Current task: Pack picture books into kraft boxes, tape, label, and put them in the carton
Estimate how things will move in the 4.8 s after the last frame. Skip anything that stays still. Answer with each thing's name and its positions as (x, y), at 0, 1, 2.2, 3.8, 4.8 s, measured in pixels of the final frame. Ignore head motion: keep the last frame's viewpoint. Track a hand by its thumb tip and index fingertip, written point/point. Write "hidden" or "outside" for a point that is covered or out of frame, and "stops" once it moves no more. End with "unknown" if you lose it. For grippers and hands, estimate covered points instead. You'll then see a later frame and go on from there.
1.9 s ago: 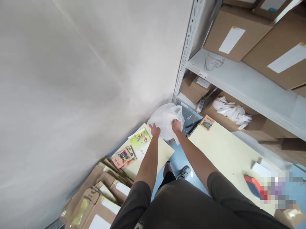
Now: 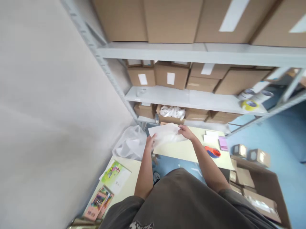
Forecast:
white foam wrapping sheet: (166, 134) (183, 137) (180, 142) (179, 142) (184, 143)
small orange picture book: (163, 123) (163, 123) (163, 123) (169, 141) (175, 139)
left hand: (156, 133)/(156, 132) (169, 132)/(168, 132) (173, 143)/(170, 137) (164, 146)/(163, 143) (176, 145)/(177, 144)
right hand: (178, 132)/(179, 131) (200, 140)/(201, 138) (185, 144)/(185, 140) (173, 144)/(173, 143) unknown

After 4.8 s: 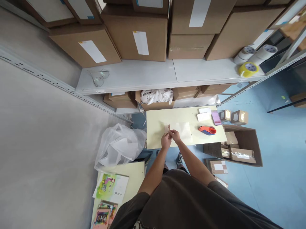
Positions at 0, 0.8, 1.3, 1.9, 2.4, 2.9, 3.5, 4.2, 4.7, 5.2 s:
white foam wrapping sheet: (179, 133) (178, 132) (176, 132) (176, 129) (170, 129) (151, 116) (154, 117) stops
small orange picture book: (168, 130) (171, 131) (169, 130) (176, 129) (169, 129) (151, 118) (149, 116) (149, 116) hidden hidden
left hand: (170, 136)/(172, 134) (168, 137)/(169, 134) (168, 136)/(167, 135) (181, 135)/(180, 133) (166, 131)/(166, 131) unknown

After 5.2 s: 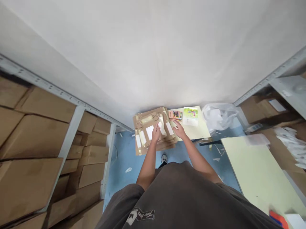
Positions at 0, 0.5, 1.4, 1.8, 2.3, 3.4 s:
small kraft box with white labels: (152, 131) (149, 133) (144, 138) (146, 139) (144, 141) (205, 126)
left hand: (160, 127)/(159, 122) (143, 139)/(141, 138) (136, 140)/(134, 140) (138, 145)/(137, 145) (136, 146)/(137, 146) (186, 124)/(184, 116)
right hand: (171, 127)/(172, 120) (158, 133)/(156, 128) (154, 132)/(155, 131) (156, 137)/(156, 134) (151, 135)/(153, 132) (225, 139)/(226, 124)

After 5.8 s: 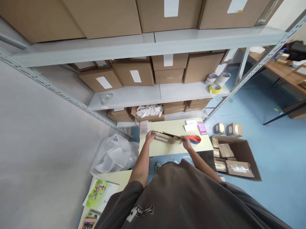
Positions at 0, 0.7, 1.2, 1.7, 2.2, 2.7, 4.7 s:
red and blue tape dispenser: (194, 139) (194, 139) (194, 139) (194, 139) (194, 139) (194, 139) (174, 136)
left hand: (156, 134)/(155, 131) (157, 141)/(157, 140) (158, 143)/(159, 142) (157, 140)/(158, 140) (158, 141)/(156, 134) (162, 142)/(160, 135) (164, 137)/(163, 134)
right hand: (182, 140)/(179, 137) (174, 134)/(174, 132) (176, 134)/(175, 134) (175, 140)/(175, 136) (176, 140)/(178, 131) (174, 141)/(175, 134) (172, 138)/(177, 137)

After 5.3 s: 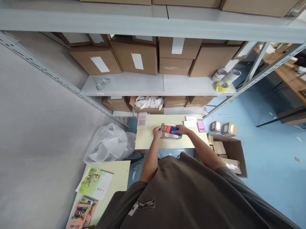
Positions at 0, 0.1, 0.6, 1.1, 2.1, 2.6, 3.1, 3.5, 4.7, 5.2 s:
small kraft box with white labels: (171, 132) (171, 132) (171, 132) (172, 131) (175, 131) (176, 131) (175, 130) (175, 130) (173, 125) (172, 125)
red and blue tape dispenser: (173, 130) (174, 130) (180, 131) (181, 130) (192, 133) (196, 134) (190, 128) (194, 133) (196, 139) (196, 139)
left hand: (162, 127)/(163, 130) (158, 127)/(159, 129) (156, 129)/(157, 131) (161, 131)/(157, 129) (165, 137)/(168, 125) (165, 137)/(168, 125) (166, 136)/(169, 124) (166, 137)/(169, 125) (164, 123)/(162, 120) (166, 131)/(163, 125)
right hand: (171, 133)/(176, 132) (174, 134)/(178, 133) (179, 135)/(182, 133) (179, 133)/(183, 133) (190, 134)/(193, 133) (193, 135)/(197, 133) (183, 129)/(185, 129) (190, 135)/(192, 135) (180, 126)/(182, 123) (179, 130)/(180, 127)

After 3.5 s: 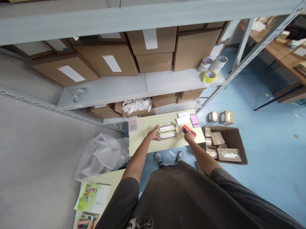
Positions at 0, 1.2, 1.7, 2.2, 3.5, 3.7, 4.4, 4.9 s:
small kraft box with white labels: (167, 132) (164, 127) stops
red and blue tape dispenser: (188, 131) (191, 137) stops
left hand: (159, 140)/(161, 127) (155, 126)/(152, 123) (159, 133)/(155, 128) (154, 134)/(149, 128) (162, 137)/(159, 132) (162, 137)/(159, 134) (161, 136)/(160, 133) (161, 137)/(156, 127)
right hand: (184, 134)/(187, 133) (171, 127)/(173, 123) (171, 131)/(172, 128) (175, 131)/(174, 125) (171, 131)/(167, 129) (170, 129)/(166, 121) (170, 127)/(167, 118) (169, 126)/(167, 118)

